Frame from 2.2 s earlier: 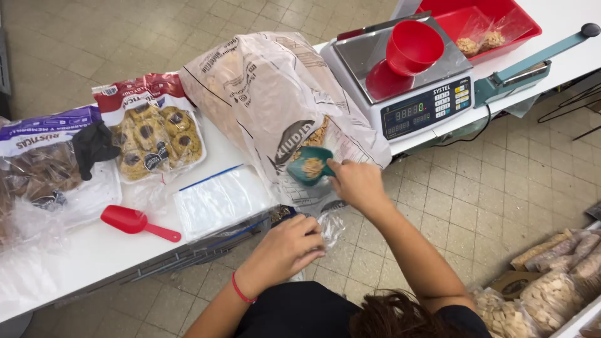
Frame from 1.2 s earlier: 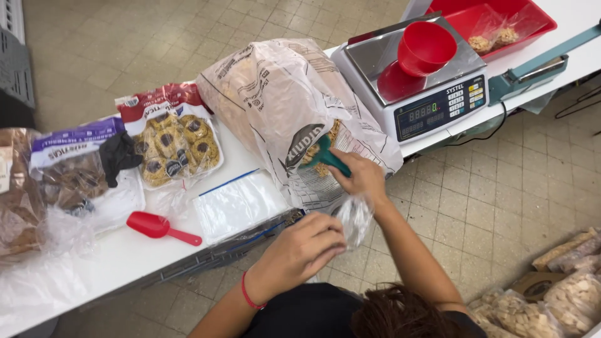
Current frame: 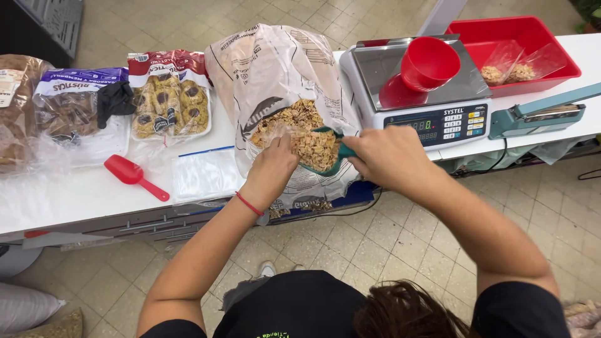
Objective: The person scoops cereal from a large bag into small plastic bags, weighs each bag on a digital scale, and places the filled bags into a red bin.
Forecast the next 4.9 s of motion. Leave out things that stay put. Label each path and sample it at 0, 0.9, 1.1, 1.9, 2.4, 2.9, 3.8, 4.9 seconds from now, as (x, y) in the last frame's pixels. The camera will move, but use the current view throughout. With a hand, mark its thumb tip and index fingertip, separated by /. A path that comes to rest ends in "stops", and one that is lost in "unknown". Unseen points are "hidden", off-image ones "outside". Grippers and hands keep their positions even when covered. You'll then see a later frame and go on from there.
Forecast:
teal plastic scoop: (329, 151) (329, 154) (310, 148) (286, 123) (341, 152) (340, 149) (311, 136) (273, 139)
small clear plastic bag: (282, 141) (292, 161) (282, 167) (283, 171) (293, 164) (298, 169) (293, 161) (311, 150)
left hand: (283, 158)/(286, 163) (283, 182)/(291, 178) (283, 194)/(290, 189) (274, 184)/(275, 183) (283, 176)/(286, 174) (293, 176)/(288, 176) (284, 165)/(288, 167) (309, 131)/(310, 127)
right hand: (354, 157)/(350, 146) (351, 160)/(351, 161) (328, 164)/(327, 149) (277, 126)/(283, 114) (372, 175)/(371, 151) (365, 157)/(362, 134) (332, 128)/(340, 117) (291, 172)/(304, 152)

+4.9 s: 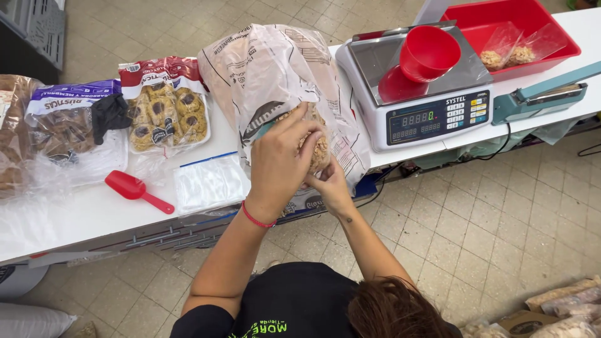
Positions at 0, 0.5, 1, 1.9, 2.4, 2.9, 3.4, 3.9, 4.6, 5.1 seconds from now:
teal plastic scoop: (266, 130) (266, 130) (266, 130) (266, 130) (266, 130) (266, 130) (284, 142) (303, 167) (296, 157) (317, 163)
small clear plastic bag: (316, 150) (319, 160) (351, 173) (463, 86) (450, 42) (434, 50) stops
large Granix cereal bag: (280, 101) (280, 101) (280, 101) (280, 101) (280, 101) (280, 101) (280, 101) (282, 105) (289, 108) (282, 117)
left hand: (318, 134)/(318, 130) (329, 143)/(330, 142) (375, 166)/(377, 163) (510, 54)/(512, 54) (473, 25)/(480, 24) (489, 138)/(496, 121) (267, 143)/(273, 130) (242, 156)/(258, 144) (238, 161)/(255, 147) (255, 150)/(254, 136)
right hand: (297, 174)/(310, 152) (315, 177)/(316, 176) (315, 192)/(331, 168) (403, 184)/(416, 173) (409, 176)/(412, 166) (390, 180)/(385, 171) (319, 181)/(305, 145) (325, 189)/(327, 173) (290, 164)/(293, 147) (343, 188)/(342, 168)

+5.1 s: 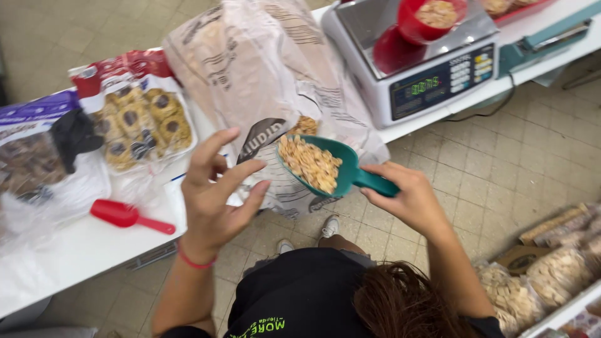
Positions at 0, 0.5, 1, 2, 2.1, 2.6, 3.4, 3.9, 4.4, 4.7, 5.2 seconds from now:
teal plastic scoop: (331, 168) (545, 116) (594, 47) outside outside outside outside outside outside outside outside
small clear plastic bag: (439, 12) (439, 12) (434, 11) (438, 12) (436, 13) (440, 10) (443, 8) (445, 7) outside outside outside
left hand: (267, 178)/(264, 162) (478, 17)/outside outside outside (459, 1)/outside outside (467, 0)/outside outside outside outside outside
right hand: (363, 192)/(359, 170) (583, 152)/(588, 119) outside outside outside outside outside outside outside outside outside

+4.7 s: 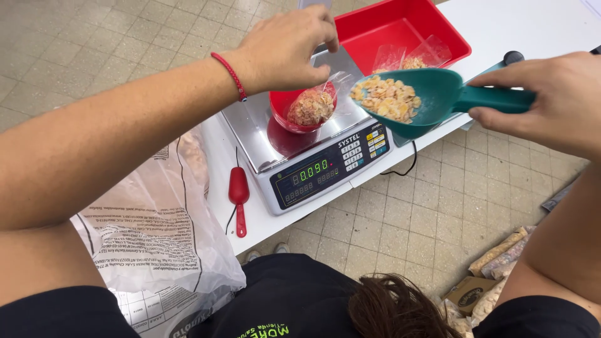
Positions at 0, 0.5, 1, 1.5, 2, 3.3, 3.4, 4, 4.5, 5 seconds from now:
teal plastic scoop: (427, 100) (388, 87) (403, 97) (393, 96) (404, 99) (402, 100) (405, 103) (423, 114) (425, 157) (466, 144)
small clear plastic bag: (315, 104) (310, 106) (311, 106) (313, 108) (313, 107) (310, 110) (311, 109) (311, 110) (322, 87) (405, 12)
left hand: (324, 69)/(329, 53) (318, 74)/(324, 60) (316, 71)/(325, 57) (318, 82)/(326, 68) (317, 80)/(324, 67) (319, 89)/(327, 79) (318, 88)/(325, 78) (327, 86)/(338, 86) (314, 65)/(340, 51) outside
right hand: (472, 115)/(475, 87) (437, 87)/(435, 78) (449, 100)/(448, 80) (439, 96)/(437, 80) (448, 105)/(454, 84) (445, 102)/(450, 83) (446, 108)/(454, 89) (463, 139)/(468, 115) (454, 191)/(454, 169) (489, 168)/(487, 148)

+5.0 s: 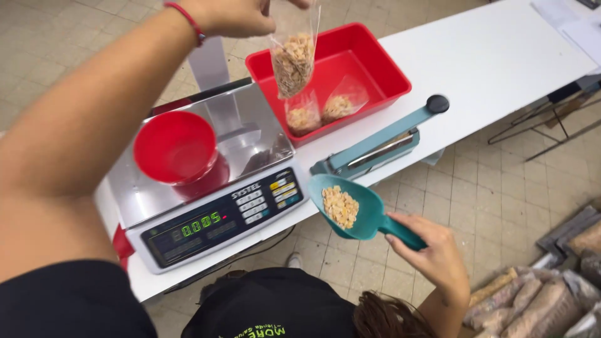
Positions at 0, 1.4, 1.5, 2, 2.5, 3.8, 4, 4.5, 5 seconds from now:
teal plastic scoop: (357, 210) (288, 234) (245, 244) outside outside outside stops
small clear plastic bag: (293, 56) (297, 109) stops
left hand: (271, 25)/(302, 5) (238, 217)/(281, 212) (214, 332)/(245, 309) outside outside outside outside outside outside
right hand: (387, 239)/(386, 214) (318, 219)/(301, 204) (289, 241)/(271, 226) outside outside outside outside outside outside

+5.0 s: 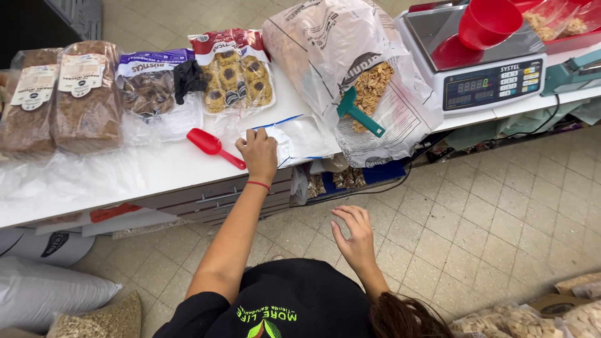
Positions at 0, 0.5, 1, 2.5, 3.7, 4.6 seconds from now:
small clear plastic bag: (284, 142) (286, 141) (278, 142) (360, 216) (318, 227) (348, 177)
left hand: (274, 143)/(272, 144) (282, 148)/(280, 146) (281, 130)/(276, 130) (334, 202)/(327, 170) (317, 179)/(336, 196) (335, 186)/(321, 187)
right hand: (333, 222)/(331, 213) (328, 224)/(327, 215) (328, 220)/(327, 213) (334, 201)/(331, 200) (322, 236)/(308, 217) (349, 124)/(352, 106)

